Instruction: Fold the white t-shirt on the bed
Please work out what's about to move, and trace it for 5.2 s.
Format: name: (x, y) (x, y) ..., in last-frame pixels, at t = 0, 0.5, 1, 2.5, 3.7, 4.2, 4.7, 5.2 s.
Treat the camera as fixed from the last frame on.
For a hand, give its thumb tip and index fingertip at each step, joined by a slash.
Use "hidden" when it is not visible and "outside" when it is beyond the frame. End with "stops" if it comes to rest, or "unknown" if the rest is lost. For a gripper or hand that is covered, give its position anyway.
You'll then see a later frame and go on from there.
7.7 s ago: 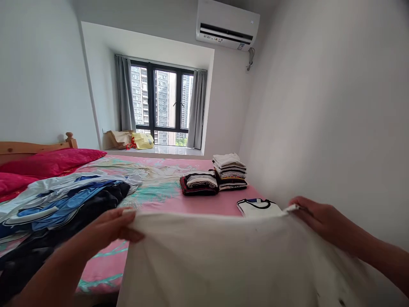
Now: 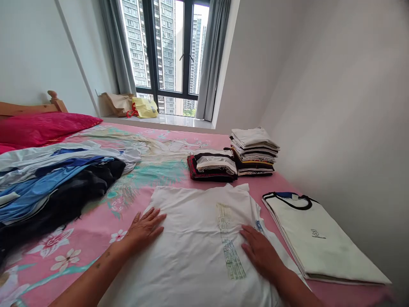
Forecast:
white t-shirt with green print: (201, 247) (202, 231) (200, 223) (204, 224) (206, 229) (205, 228) (204, 230) (206, 232)
left hand: (161, 225)/(165, 215) (158, 189)/(161, 181) (162, 185)/(161, 187) (174, 204)/(175, 200) (173, 203)/(174, 200) (172, 204)/(173, 200) (172, 204)/(173, 200) (177, 221)/(177, 213)
right hand: (246, 243)/(241, 235) (249, 178)/(252, 185) (251, 172)/(253, 174) (250, 194)/(247, 189) (273, 227)/(277, 226) (263, 214)/(258, 207) (255, 235)/(255, 221) (323, 300)/(320, 293)

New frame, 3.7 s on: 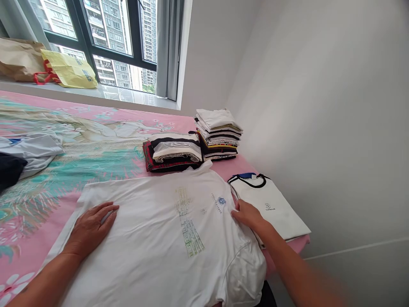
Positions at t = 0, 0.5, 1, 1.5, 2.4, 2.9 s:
white t-shirt with green print: (163, 235) (161, 235) (161, 237) (161, 242) (164, 274) (166, 255)
left hand: (114, 214)/(117, 208) (114, 214)/(117, 208) (113, 214)/(117, 208) (119, 238)/(121, 225) outside outside
right hand: (234, 212)/(237, 211) (225, 204)/(220, 196) (217, 227)/(217, 211) (271, 271)/(268, 263) outside/(256, 300) outside/(257, 289)

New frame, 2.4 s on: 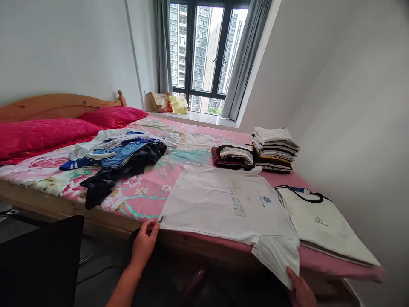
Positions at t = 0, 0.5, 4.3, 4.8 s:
left hand: (158, 224)/(156, 222) (163, 219)/(160, 216) (157, 209)/(156, 205) (156, 212)/(155, 210)
right hand: (286, 269)/(284, 266) (292, 262)/(285, 253) (287, 239)/(293, 252) (286, 238)/(291, 252)

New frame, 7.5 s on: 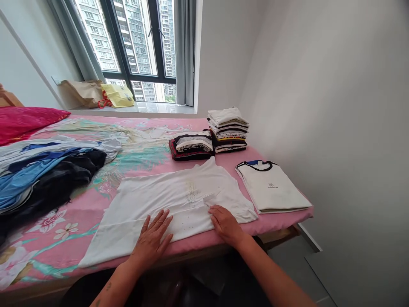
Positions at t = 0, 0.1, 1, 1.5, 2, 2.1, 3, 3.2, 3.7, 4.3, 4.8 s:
white t-shirt with green print: (176, 205) (175, 204) (169, 209) (175, 207) (181, 209) (181, 208) (177, 204) (175, 204) (177, 207) (175, 211) (175, 215)
left hand: (169, 234)/(171, 216) (170, 235)/(172, 218) (213, 210)/(212, 197) (206, 218)/(205, 202) (127, 210)/(125, 201) (146, 208)/(148, 198) (141, 181)/(134, 176) (141, 181)/(133, 176) (141, 182)/(134, 177) (129, 182)/(131, 181) (110, 211)/(116, 211)
right hand: (214, 215)/(210, 208) (214, 211)/(211, 203) (221, 200)/(222, 190) (222, 204)/(223, 193) (222, 206)/(223, 194) (222, 206)/(223, 194) (207, 192)/(206, 186) (195, 191)/(191, 183) (207, 159)/(211, 161) (217, 168)/(213, 167) (228, 190)/(226, 191)

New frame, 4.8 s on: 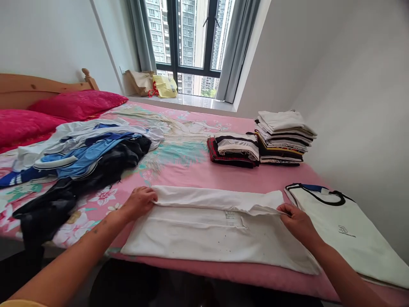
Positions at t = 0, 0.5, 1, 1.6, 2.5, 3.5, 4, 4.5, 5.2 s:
white t-shirt with green print: (214, 226) (206, 225) (210, 225) (208, 221) (220, 219) (217, 214) (212, 216) stops
left hand: (151, 199)/(156, 200) (154, 202)/(157, 201) (159, 200)/(158, 188) (229, 223)/(233, 206) (250, 208)/(255, 190) (270, 212)/(272, 212) (261, 222)/(270, 216) (265, 223)/(269, 207) (266, 212)/(263, 196)
right hand: (282, 216)/(279, 215) (281, 227)/(275, 222) (278, 237)/(272, 232) (281, 235)/(275, 228) (284, 196)/(280, 192) (265, 209)/(261, 197) (283, 197)/(274, 193) (279, 193)/(276, 196) (288, 186)/(285, 185)

